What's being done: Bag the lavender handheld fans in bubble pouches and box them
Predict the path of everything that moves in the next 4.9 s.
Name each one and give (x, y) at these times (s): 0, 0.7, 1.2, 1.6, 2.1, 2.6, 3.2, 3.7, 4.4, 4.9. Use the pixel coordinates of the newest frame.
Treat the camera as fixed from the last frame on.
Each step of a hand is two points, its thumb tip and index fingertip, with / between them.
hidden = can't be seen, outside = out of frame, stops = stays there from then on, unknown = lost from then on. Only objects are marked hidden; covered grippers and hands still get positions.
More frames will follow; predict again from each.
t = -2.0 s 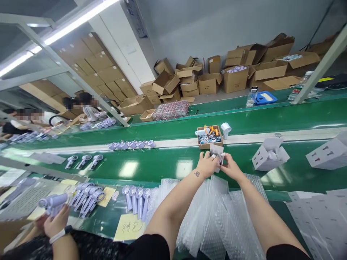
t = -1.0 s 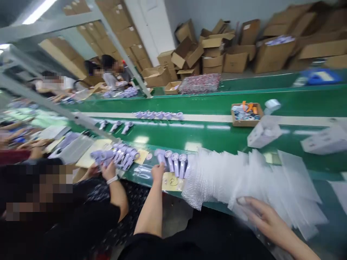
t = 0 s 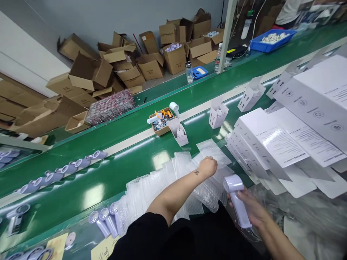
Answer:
white product box: hidden hidden hidden hidden hidden (232, 150) (176, 140) (177, 139) (177, 132) (187, 130)
lavender handheld fan: (237, 200) (217, 224) (215, 250) outside outside (133, 199) (151, 135) (160, 135) hidden hidden
lavender handheld fan: (99, 224) (99, 224) (99, 224) (99, 224) (99, 224) (99, 224) (99, 224) (99, 224) (99, 224) (106, 214)
clear bubble pouch: (213, 160) (202, 172) (202, 182) (207, 216) (199, 240) (150, 176) (156, 134) (164, 136) hidden hidden
left hand: (215, 166)/(215, 168) (201, 196)/(207, 193) (202, 223)/(209, 222) (201, 240)/(202, 244) outside/(201, 218) (126, 169)/(134, 170) (152, 135)/(149, 135) (151, 132)/(151, 134) (185, 139)/(181, 135) unknown
right hand: (235, 191)/(234, 183) (214, 198)/(216, 189) (215, 214)/(222, 207) (223, 250)/(231, 259) (220, 257)/(219, 249) (230, 176)/(238, 169) (177, 142)/(175, 135) (179, 141)/(176, 131) (181, 141)/(178, 133) unknown

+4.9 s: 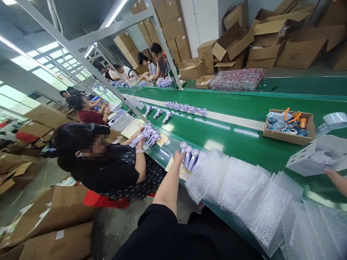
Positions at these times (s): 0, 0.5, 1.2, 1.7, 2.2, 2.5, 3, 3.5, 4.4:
white product box: hidden hidden hidden hidden hidden hidden hidden outside (316, 159)
lavender handheld fan: (187, 148) (189, 147) outside outside outside outside outside (266, 214) (278, 142)
clear bubble pouch: hidden (236, 183) (281, 210) (314, 214) (313, 215) (308, 226) outside (284, 237) (289, 139)

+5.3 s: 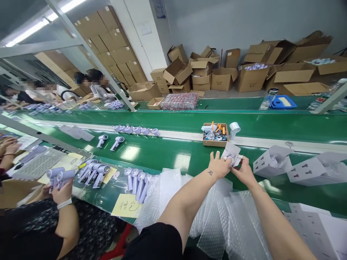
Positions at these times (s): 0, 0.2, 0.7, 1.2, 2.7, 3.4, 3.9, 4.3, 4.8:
white product box: (232, 154) (232, 155) (249, 155) stops
lavender handheld fan: (129, 178) (129, 178) (125, 179) (125, 178) (219, 236) outside outside outside outside
clear bubble pouch: hidden hidden hidden (162, 197) (185, 196) (192, 195) (217, 207) (214, 204) (211, 216)
left hand: (231, 165)/(233, 159) (226, 165)/(231, 158) (130, 180)/(128, 180) (126, 183)/(129, 189) (183, 231)/(184, 225) (180, 223)/(182, 226) (183, 246)/(192, 253) (185, 249)/(193, 257) outside

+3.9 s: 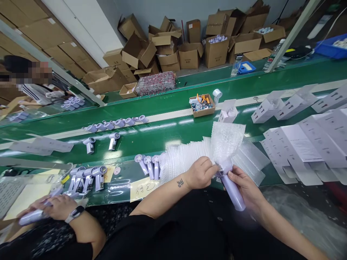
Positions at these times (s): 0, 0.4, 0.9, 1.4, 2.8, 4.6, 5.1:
white product box: hidden hidden hidden hidden (276, 145) (218, 121) (219, 117)
lavender handheld fan: (232, 188) (236, 187) (244, 202) (246, 191) (214, 131) (222, 114) hidden
clear bubble pouch: (226, 144) (222, 145) (223, 153) (233, 166) (205, 133) (219, 117) hidden
left hand: (214, 172)/(221, 172) (214, 176)/(221, 177) (228, 186)/(234, 187) (231, 175)/(230, 178) (195, 129)/(196, 131) (218, 116)/(217, 117) (143, 154)/(144, 152)
right hand: (227, 172)/(226, 167) (230, 175)/(232, 166) (234, 178)/(233, 181) (245, 177)/(251, 183) (282, 158)/(286, 159) (221, 124)/(220, 112) unknown

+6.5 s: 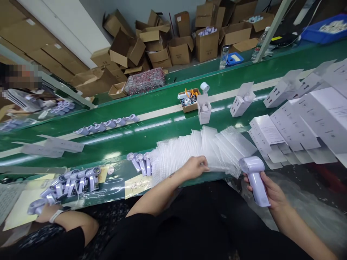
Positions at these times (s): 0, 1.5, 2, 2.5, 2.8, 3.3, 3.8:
lavender handheld fan: (255, 180) (227, 173) (227, 172) (227, 174) (229, 171) (234, 167) (229, 167)
clear bubble pouch: (209, 153) (197, 138) (211, 147) (216, 148) (228, 139) (222, 141) (222, 154)
left hand: (207, 167)/(208, 167) (204, 160)/(206, 162) (209, 155)/(211, 156) (207, 167)/(212, 166) (210, 160)/(215, 158) (222, 163)/(220, 151) (217, 155)/(218, 155)
right hand: (259, 170)/(248, 170) (223, 161)/(221, 158) (225, 169)/(219, 159) (222, 166)/(221, 158) (225, 160)/(226, 156) (230, 152)/(232, 154) (226, 155)/(229, 159)

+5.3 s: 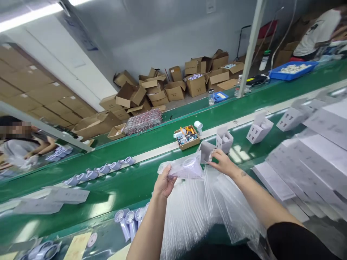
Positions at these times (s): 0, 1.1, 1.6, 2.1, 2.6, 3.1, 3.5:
white product box: (207, 152) (195, 151) (198, 150) (203, 145) stops
lavender handheld fan: (185, 169) (194, 141) hidden hidden hidden hidden hidden
lavender handheld fan: (123, 224) (123, 224) (123, 224) (119, 226) (175, 217) (306, 246) (283, 215)
clear bubble pouch: (182, 168) (194, 140) hidden hidden hidden hidden hidden
clear bubble pouch: hidden hidden hidden hidden (233, 197) (244, 181) (254, 189)
left hand: (172, 164)/(172, 164) (195, 143)/(193, 140) (191, 159)/(192, 155) (122, 225)/(124, 233) (170, 226)/(173, 230) (271, 206)/(264, 196) (259, 193)/(263, 196)
right hand: (209, 163)/(210, 159) (199, 152)/(196, 145) (201, 151)/(198, 147) (191, 179)/(190, 173) (207, 227)/(203, 223) (307, 237)/(301, 235) (282, 210)/(277, 204)

